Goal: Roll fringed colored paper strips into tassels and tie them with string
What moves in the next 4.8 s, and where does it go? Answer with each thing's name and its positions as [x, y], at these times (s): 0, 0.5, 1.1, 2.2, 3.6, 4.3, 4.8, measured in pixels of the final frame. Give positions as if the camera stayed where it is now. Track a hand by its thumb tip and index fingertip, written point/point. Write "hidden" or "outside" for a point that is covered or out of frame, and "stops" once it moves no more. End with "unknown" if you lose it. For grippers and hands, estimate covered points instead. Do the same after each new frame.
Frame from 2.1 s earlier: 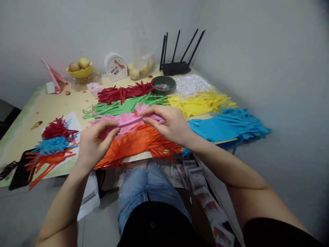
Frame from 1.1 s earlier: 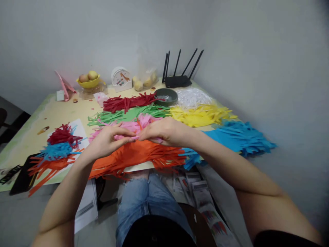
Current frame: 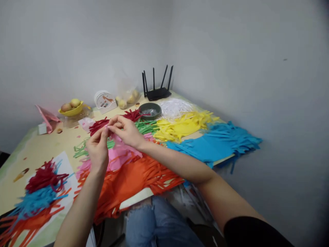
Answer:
pink fringed paper sheet: [107, 128] [98, 132] [101, 138] [105, 163] [99, 185] [19, 173] [41, 175]
thin silvery tie: hidden hidden hidden [105, 153] [94, 170] hidden hidden
left hand: [108, 128]/[110, 127] [95, 121]/[94, 123] [100, 125]/[99, 124] [106, 153]/[106, 153] [92, 172]/[98, 174] [48, 166]/[50, 168] [114, 161]/[122, 155]
right hand: [105, 128]/[108, 127] [147, 110]/[149, 108] [149, 110]/[150, 108] [102, 157]/[106, 151] [95, 170]/[96, 171] [129, 158]/[128, 160] [134, 158]/[134, 158]

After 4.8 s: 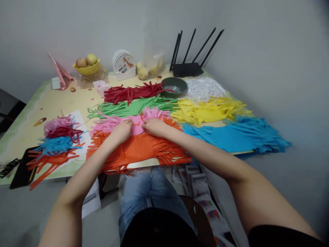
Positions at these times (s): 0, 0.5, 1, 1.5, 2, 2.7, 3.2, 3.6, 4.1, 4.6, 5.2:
pink fringed paper sheet: [135, 125] [135, 125] [139, 123] [139, 123] [137, 121] [130, 118] [92, 116] [103, 120] [126, 129] [138, 120] [145, 126]
left hand: [126, 127]/[133, 124] [131, 129]/[136, 127] [137, 130]/[134, 129] [134, 129]/[134, 128] [128, 124]/[130, 121] [122, 116]/[121, 115] [85, 110]/[88, 115] unknown
right hand: [146, 128]/[145, 129] [147, 128]/[146, 128] [149, 128]/[148, 127] [149, 128]/[147, 127] [136, 136]/[132, 131] [130, 129]/[130, 125] [136, 113]/[138, 108] [139, 109]/[143, 106] [130, 123]/[126, 107] [157, 110]/[150, 105] [177, 115]/[164, 118]

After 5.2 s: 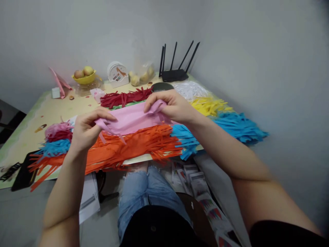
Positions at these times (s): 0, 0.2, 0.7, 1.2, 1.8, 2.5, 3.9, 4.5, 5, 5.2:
pink fringed paper sheet: [130, 118] [130, 118] [134, 121] [132, 120] [134, 118] [133, 117] [130, 119] [133, 124] [127, 112] [124, 103]
left hand: [107, 121]/[114, 121] [106, 118]/[111, 118] [126, 121]/[122, 116] [125, 121]/[120, 124] [117, 123]/[123, 122] [126, 121]/[124, 124] [120, 123]/[120, 119] [131, 125]/[131, 127] [123, 111]/[127, 110] [122, 102]/[124, 101]
right hand: [155, 110]/[145, 113] [159, 109]/[143, 114] [140, 113]/[138, 115] [144, 117]/[142, 116] [150, 117]/[148, 119] [143, 117]/[143, 116] [142, 117]/[137, 116] [140, 126]/[136, 129] [127, 112]/[127, 115] [126, 100]/[124, 103]

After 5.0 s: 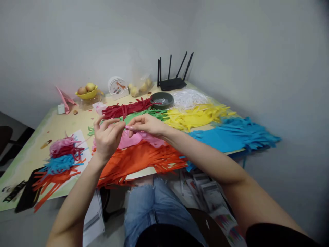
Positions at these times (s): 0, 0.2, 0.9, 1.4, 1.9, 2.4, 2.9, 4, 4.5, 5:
pink fringed paper sheet: [127, 128] [122, 121] [105, 118] [118, 124] [120, 127] [125, 127] [127, 134] [130, 141] [63, 132] hidden
thin silvery tie: hidden hidden hidden hidden hidden [127, 112] [126, 120] [123, 128] hidden hidden
left hand: [123, 127]/[127, 126] [122, 119]/[124, 118] [104, 97]/[106, 102] [119, 104]/[120, 104] [126, 107]/[126, 108] [128, 112]/[126, 114] [126, 121]/[126, 122] [126, 132]/[125, 136] [63, 125]/[62, 127] [96, 126]/[96, 126]
right hand: [126, 130]/[127, 131] [125, 119]/[124, 120] [157, 93]/[159, 93] [159, 102]/[161, 100] [157, 98]/[158, 96] [128, 113]/[128, 113] [126, 120]/[127, 120] [124, 125]/[124, 128] [144, 122]/[141, 120] [210, 114]/[207, 114]

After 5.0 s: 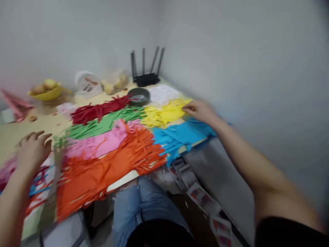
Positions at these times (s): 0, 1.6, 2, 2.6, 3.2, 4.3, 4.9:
yellow fringed paper sheet: [167, 113] [167, 94] [117, 75] [117, 140] [112, 144] [120, 139] [112, 151]
left hand: [61, 137]/[62, 137] [148, 94]/[149, 95] [105, 77]/[105, 82] [101, 153]/[99, 153] [97, 161]/[94, 144] [107, 151]/[101, 144] [82, 166]/[89, 166]
right hand: [184, 111]/[182, 111] [177, 103]/[175, 100] [183, 96]/[180, 99] [123, 142]/[129, 139] [123, 147]/[132, 143] [130, 137]/[138, 135] [139, 144]/[130, 150]

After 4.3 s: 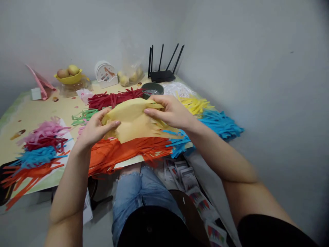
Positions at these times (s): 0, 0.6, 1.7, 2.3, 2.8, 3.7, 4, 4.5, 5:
yellow fringed paper sheet: [133, 119] [125, 128] [130, 123] [128, 121] [127, 129] [126, 127] stops
left hand: [122, 125]/[116, 120] [102, 132]/[106, 134] [127, 137]/[128, 128] [114, 126]/[110, 122] [111, 126]/[105, 135] [107, 135]/[108, 134] [114, 134]/[108, 134] [110, 132]/[110, 128] [112, 133]/[105, 140]
right hand: [144, 112]/[151, 113] [150, 122]/[142, 126] [139, 124]/[139, 124] [143, 119]/[142, 118] [150, 125]/[139, 129] [145, 127]/[141, 125] [138, 127]/[139, 124] [140, 124]/[137, 123] [137, 126]/[132, 121]

